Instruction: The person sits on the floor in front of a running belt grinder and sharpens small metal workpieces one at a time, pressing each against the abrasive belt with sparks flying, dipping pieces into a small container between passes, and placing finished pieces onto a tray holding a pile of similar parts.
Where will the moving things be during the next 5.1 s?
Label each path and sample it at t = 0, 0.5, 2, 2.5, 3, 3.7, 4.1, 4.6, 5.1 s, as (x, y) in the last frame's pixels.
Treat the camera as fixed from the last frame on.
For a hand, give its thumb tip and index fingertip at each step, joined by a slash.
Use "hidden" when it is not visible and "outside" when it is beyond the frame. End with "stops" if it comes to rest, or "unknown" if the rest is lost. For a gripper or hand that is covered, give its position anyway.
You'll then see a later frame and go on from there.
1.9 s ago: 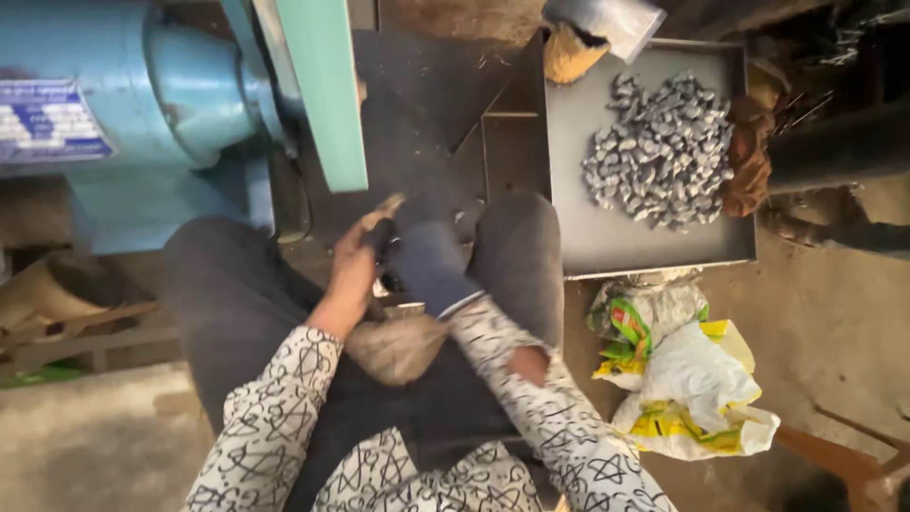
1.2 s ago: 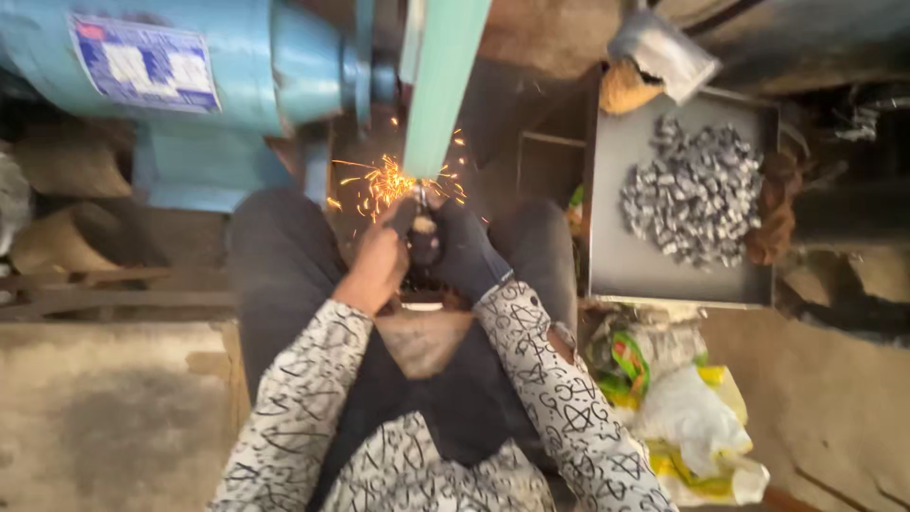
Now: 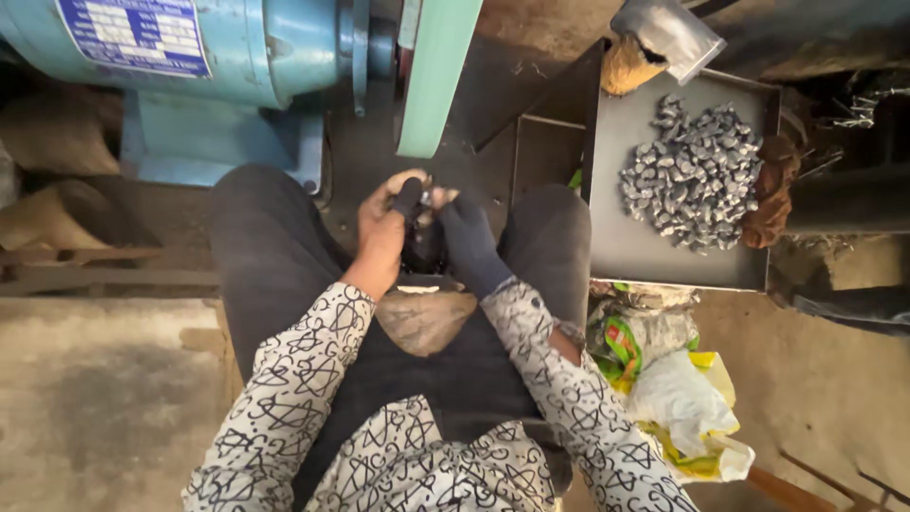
small silver metal workpiece: (425, 198) (441, 169) hidden hidden hidden hidden hidden hidden hidden
small silver metal workpiece: hidden hidden hidden (417, 200) (410, 207) (416, 174) (420, 173) (420, 210) (440, 165)
left hand: (415, 188)/(422, 180) (422, 197)/(431, 171) (427, 262)/(445, 224) (400, 196)/(405, 182) (401, 198)/(407, 177) (405, 181)/(419, 169) (416, 176)/(429, 168) (401, 208)/(403, 188) (426, 191)/(436, 170)
right hand: (432, 196)/(428, 195) (458, 163)/(445, 163) (630, 153)/(636, 146) (432, 206)/(444, 185) (422, 201)/(414, 207) (425, 185)/(415, 193) (426, 185)/(420, 186) (418, 222)/(420, 204) (442, 172)/(438, 175)

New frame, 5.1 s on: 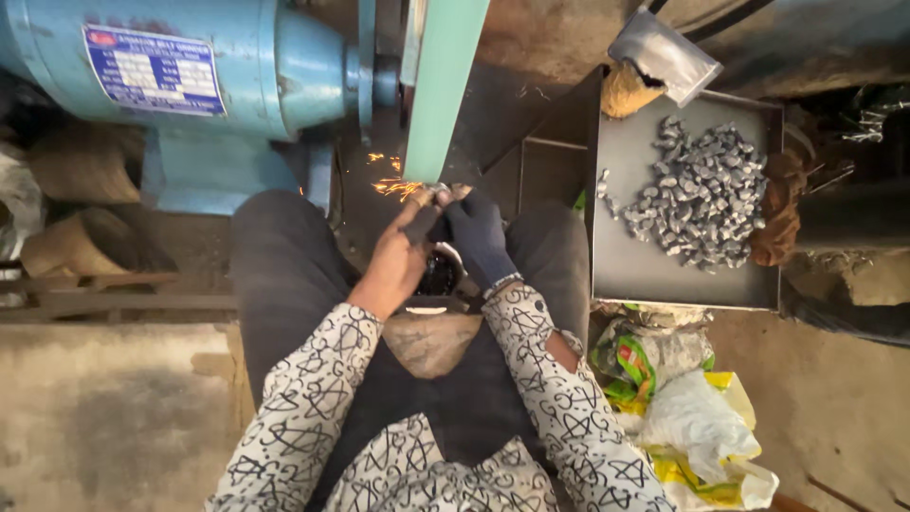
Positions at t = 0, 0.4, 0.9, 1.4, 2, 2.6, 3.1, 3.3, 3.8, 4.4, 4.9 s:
small silver metal workpiece: (441, 191) (434, 224) (436, 188) (425, 194) hidden hidden hidden hidden hidden hidden hidden
small silver metal workpiece: hidden hidden hidden hidden hidden (434, 223) (416, 228) (409, 230) (421, 202) (440, 188) (421, 222)
left hand: (428, 217)/(438, 196) (427, 216)/(432, 199) (421, 213)/(432, 192) (417, 207)/(427, 193) (482, 305)/(493, 271) (437, 239)/(432, 209) (400, 220)/(399, 207) (406, 216)/(415, 212) (413, 211)/(424, 202) (421, 219)/(430, 195) (406, 213)/(415, 207)
right hand: (443, 197)/(439, 200) (440, 219)/(426, 229) (449, 187)/(442, 186) (429, 216)/(424, 224) (604, 172)/(618, 146) (453, 217)/(455, 210) (410, 241)/(401, 251) (420, 227)/(411, 240) (429, 204)/(420, 214) (442, 193)/(438, 198) (429, 230)/(432, 215)

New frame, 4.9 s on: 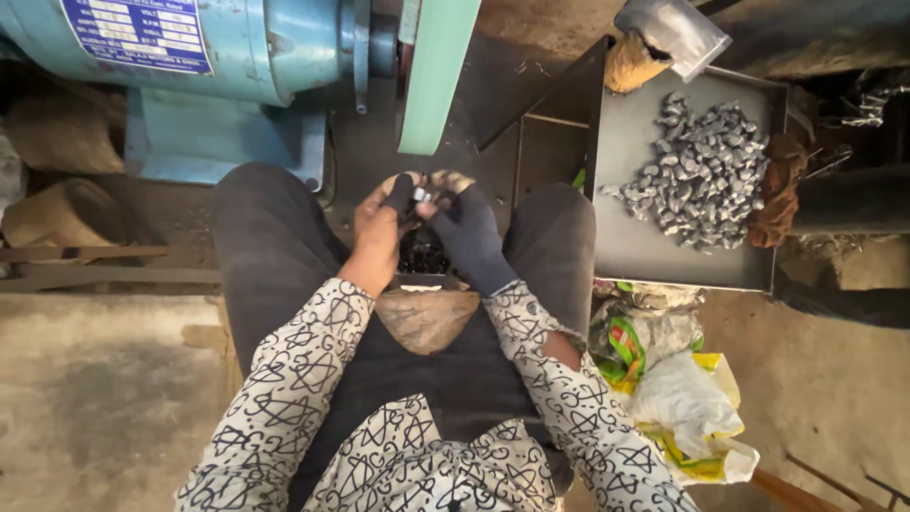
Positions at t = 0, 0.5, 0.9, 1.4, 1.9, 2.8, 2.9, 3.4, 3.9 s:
small silver metal workpiece: (421, 195) (439, 168) (424, 166) hidden hidden hidden hidden hidden hidden
small silver metal workpiece: hidden hidden hidden hidden (458, 185) (422, 176) (422, 172) (415, 199) (438, 163)
left hand: (405, 186)/(415, 179) (423, 197)/(432, 171) (417, 177)/(426, 171) (422, 244)/(442, 199) (418, 221)/(432, 194) (412, 167)/(426, 165) (410, 172)/(426, 171) (396, 199)/(405, 193) (423, 194)/(434, 164)
right hand: (429, 203)/(432, 187) (455, 169)/(447, 171) (426, 188)/(425, 193) (541, 191)/(550, 175) (458, 206)/(466, 194) (411, 204)/(409, 191) (414, 207)/(418, 195) (418, 212)/(410, 202) (440, 161)/(443, 170)

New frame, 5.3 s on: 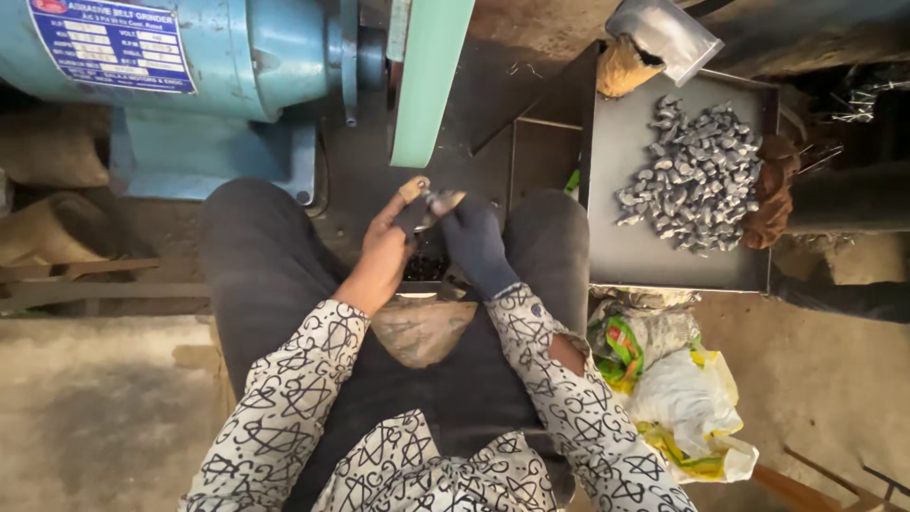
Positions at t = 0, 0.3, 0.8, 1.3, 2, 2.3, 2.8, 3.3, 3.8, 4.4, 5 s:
small silver metal workpiece: (431, 199) (416, 177) hidden hidden hidden hidden hidden hidden hidden hidden hidden
small silver metal workpiece: hidden hidden hidden (503, 191) (411, 183) (410, 186) (408, 198) (425, 203) (425, 171) (407, 181) hidden
left hand: (416, 227)/(428, 182) (415, 186)/(425, 184) (417, 269)/(440, 227) (432, 229)/(445, 210) (397, 192)/(416, 185) (401, 188)/(415, 177) (393, 202)/(395, 182) (408, 211)/(416, 188) (411, 199)/(421, 175) (399, 204)/(410, 181) (421, 286)/(439, 252)
right hand: (440, 208)/(437, 206) (424, 204)/(420, 211) (582, 193)/(603, 163) (504, 203)/(506, 179) (411, 216)/(401, 213) (416, 188)/(408, 195) (423, 195)/(417, 203) (430, 205)/(420, 211) (438, 171)/(431, 170) (410, 200)/(403, 204) (612, 197)/(616, 185)

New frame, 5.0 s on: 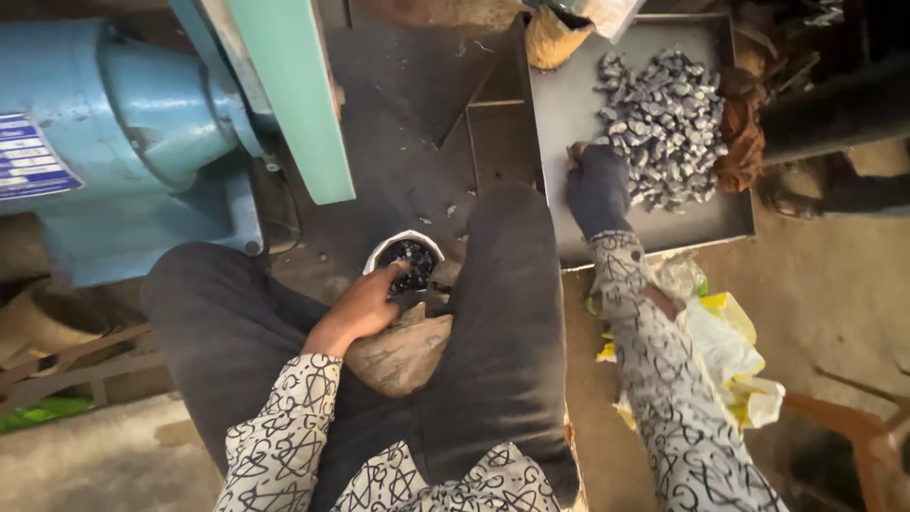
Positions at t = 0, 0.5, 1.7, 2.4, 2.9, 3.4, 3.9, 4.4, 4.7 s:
small silver metal workpiece: hidden (354, 251) (367, 189) (367, 235) (367, 191) (350, 203) hidden hidden hidden
small silver metal workpiece: hidden hidden hidden hidden hidden hidden hidden (497, 175) (354, 241)
left hand: (394, 301)/(407, 262) (343, 241)/(347, 221) (355, 223)/(364, 202) (351, 226)/(360, 214) (358, 217)/(369, 193) (350, 223)/(357, 203) (383, 253)/(379, 224) (388, 273)/(399, 231) (332, 235)/(337, 215)
right hand: (572, 168)/(574, 155) (367, 254)/(362, 258) (373, 193)/(367, 194) (358, 222)/(358, 240) (375, 182)/(372, 187) (364, 228)/(367, 228) (423, 244)/(439, 221) (496, 191)/(498, 171) (362, 240)/(352, 241)

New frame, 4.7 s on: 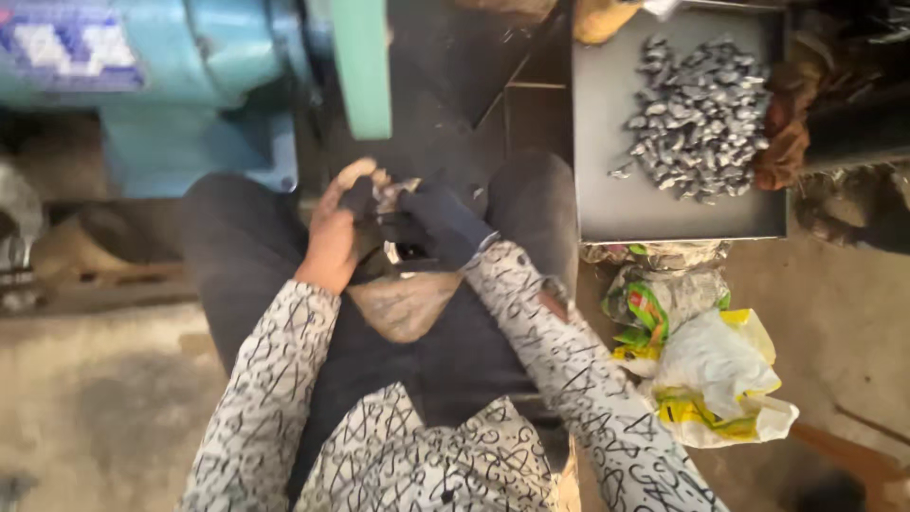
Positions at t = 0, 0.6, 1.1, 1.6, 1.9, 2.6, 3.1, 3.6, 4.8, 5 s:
small silver metal workpiece: (384, 192) (388, 157) (386, 201) (409, 158) (392, 182) (390, 161) (408, 178) hidden hidden hidden
small silver metal workpiece: hidden hidden hidden hidden hidden hidden hidden hidden (383, 161) (386, 186)
left hand: (364, 183)/(371, 165) (378, 162)/(395, 155) (371, 187)/(379, 169) (398, 176)/(400, 155) (375, 168)/(386, 160) (395, 181)/(396, 159) (403, 195)/(405, 167) (450, 232)/(461, 202) (381, 186)/(381, 163) (375, 184)/(384, 173)
right hand: (392, 191)/(382, 191) (400, 151)/(389, 157) (388, 192)/(392, 183) (425, 160)/(418, 165) (389, 194)/(398, 176) (402, 181)/(401, 182) (421, 202)/(429, 176) (591, 149)/(588, 134) (391, 178)/(401, 164) (386, 199)/(379, 194)

